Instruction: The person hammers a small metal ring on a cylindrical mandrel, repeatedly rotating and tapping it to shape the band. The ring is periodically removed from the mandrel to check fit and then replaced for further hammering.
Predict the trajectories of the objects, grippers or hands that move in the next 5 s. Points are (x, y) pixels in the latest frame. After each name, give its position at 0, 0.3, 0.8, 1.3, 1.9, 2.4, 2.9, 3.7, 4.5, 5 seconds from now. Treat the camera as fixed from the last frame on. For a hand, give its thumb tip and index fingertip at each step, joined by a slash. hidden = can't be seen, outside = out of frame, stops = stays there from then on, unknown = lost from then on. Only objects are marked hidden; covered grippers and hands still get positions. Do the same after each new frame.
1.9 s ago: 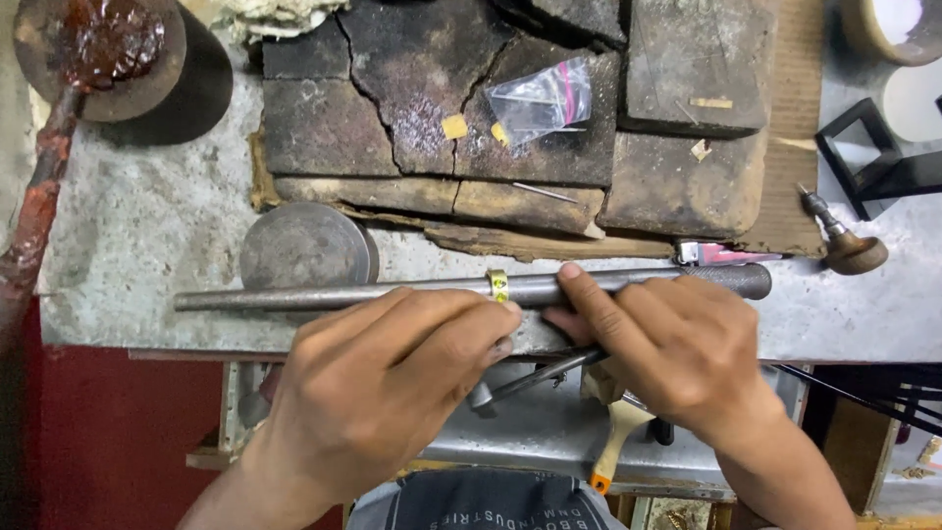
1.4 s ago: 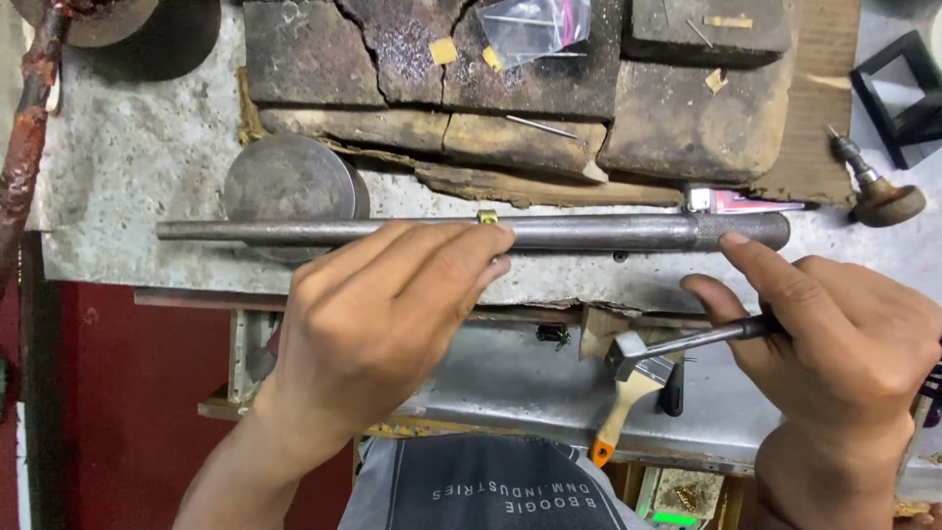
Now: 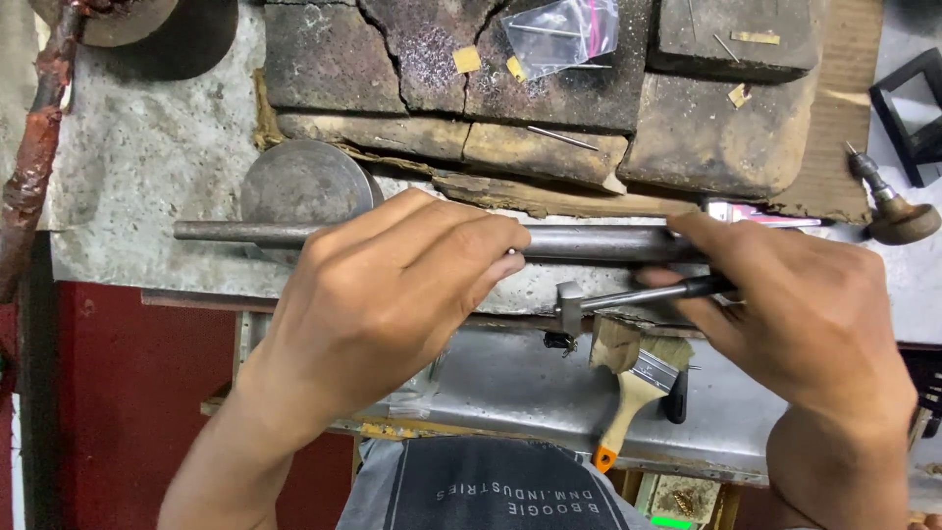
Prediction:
small steel hammer: (674, 290) (728, 279) (720, 300) (671, 321) (661, 329) (660, 304) (661, 321) (663, 314) (641, 293) (647, 297)
thin metal punch: (512, 252) (512, 252) (515, 254) (522, 260) (515, 250) (510, 242) (515, 239) (513, 232) stops
left hand: (521, 252)/(513, 247) (511, 246)/(514, 237) (512, 238)/(515, 240) (499, 231)/(514, 243) (481, 212)/(500, 251) (515, 239)/(503, 228) (488, 219)/(508, 233) (517, 233)/(503, 230) (499, 206)/(481, 241) (507, 217)/(507, 217)
right hand: (674, 272)/(685, 217) (753, 287)/(762, 242) (757, 331)/(760, 285) (725, 357)/(740, 287) (715, 372)/(722, 312) (711, 354)/(726, 284) (713, 363)/(734, 293) (718, 360)/(736, 292) (695, 341)/(710, 276) (701, 345)/(718, 276)

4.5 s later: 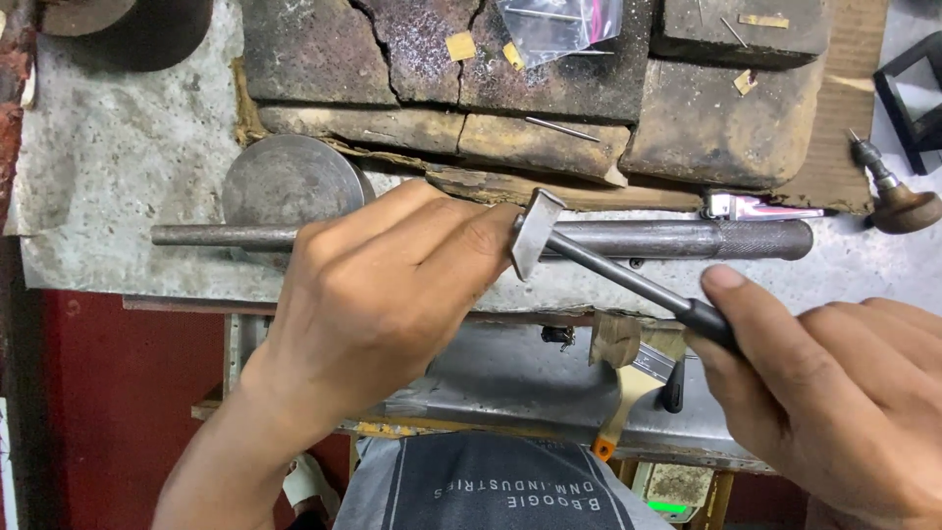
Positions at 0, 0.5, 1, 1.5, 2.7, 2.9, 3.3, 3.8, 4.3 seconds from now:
small steel hammer: (648, 290) (655, 295) (646, 288) (655, 295) (786, 244) (804, 237) (733, 255) (692, 265) (681, 285)
thin metal punch: (517, 230) (515, 229) (516, 228) (517, 228) (520, 230) (521, 224) (523, 215) (526, 212) (542, 229)
left hand: (503, 206)/(483, 242) (511, 218)/(511, 218) (499, 207)/(492, 240) (516, 227)/(515, 213) (505, 233)/(497, 241) (507, 239)/(504, 227) (521, 231)/(517, 213) (522, 231)/(527, 200) (527, 222)/(526, 220)

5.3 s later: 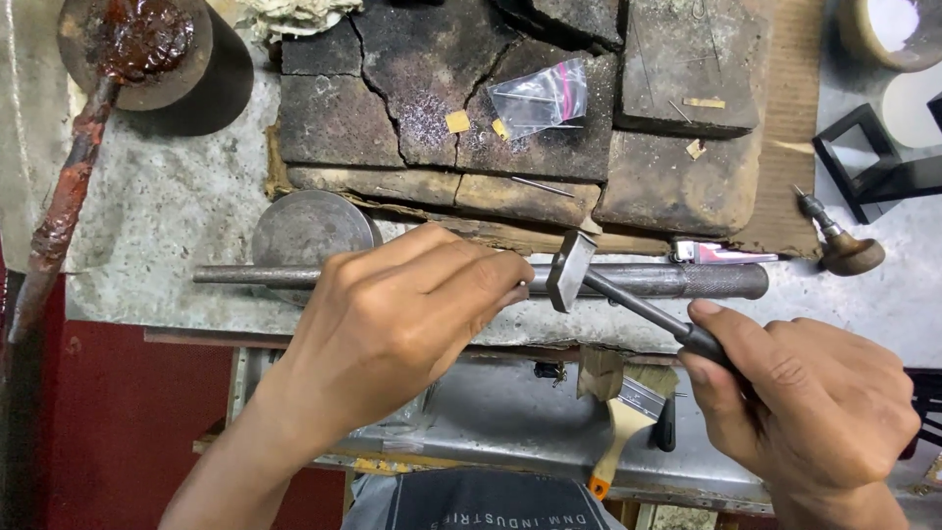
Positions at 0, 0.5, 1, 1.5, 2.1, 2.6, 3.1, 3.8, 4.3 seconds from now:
small steel hammer: (655, 317) (655, 314) (651, 317) (632, 330) (650, 338) (652, 353) (647, 339) (636, 341) (647, 349)
left hand: (511, 274)/(513, 272) (506, 270)/(509, 274) (483, 253)/(500, 278) (492, 251)/(505, 270) (504, 263)/(511, 263) (497, 255)/(508, 276) (509, 262)/(506, 268) (493, 252)/(504, 273) (507, 267)/(510, 269)
right hand: (700, 353)/(703, 313) (699, 352)/(707, 313) (691, 357)/(705, 305) (685, 369)/(692, 316) (693, 385)/(700, 316) (683, 382)/(690, 325) (691, 389)/(698, 316) (673, 367)/(682, 322) (693, 387)/(701, 330)

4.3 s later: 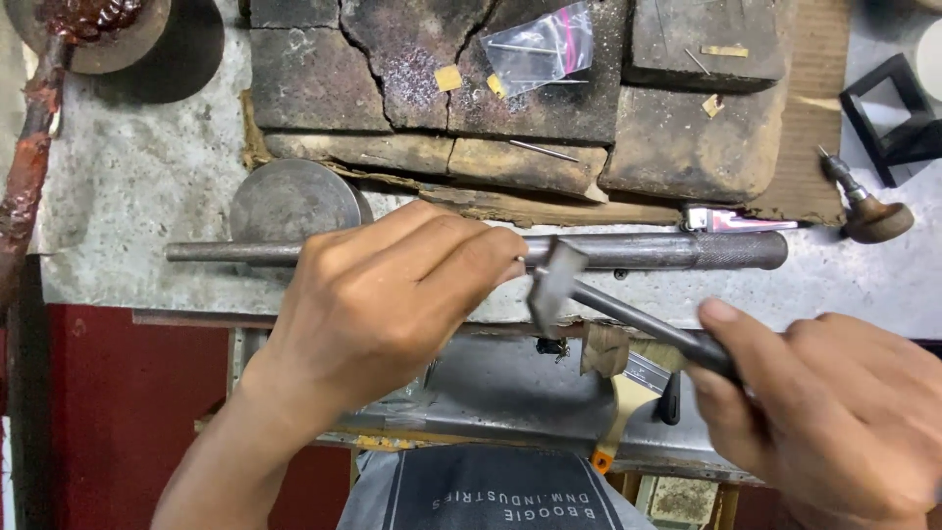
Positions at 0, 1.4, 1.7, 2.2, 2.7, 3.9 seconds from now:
small steel hammer: (655, 327) (663, 339) (625, 317) (697, 322) (683, 316) (653, 336)
right hand: (704, 367)/(715, 306) (706, 382)/(720, 306) (679, 359)/(692, 305) (744, 368)/(752, 301) (729, 358)/(741, 296) (693, 365)/(704, 302)

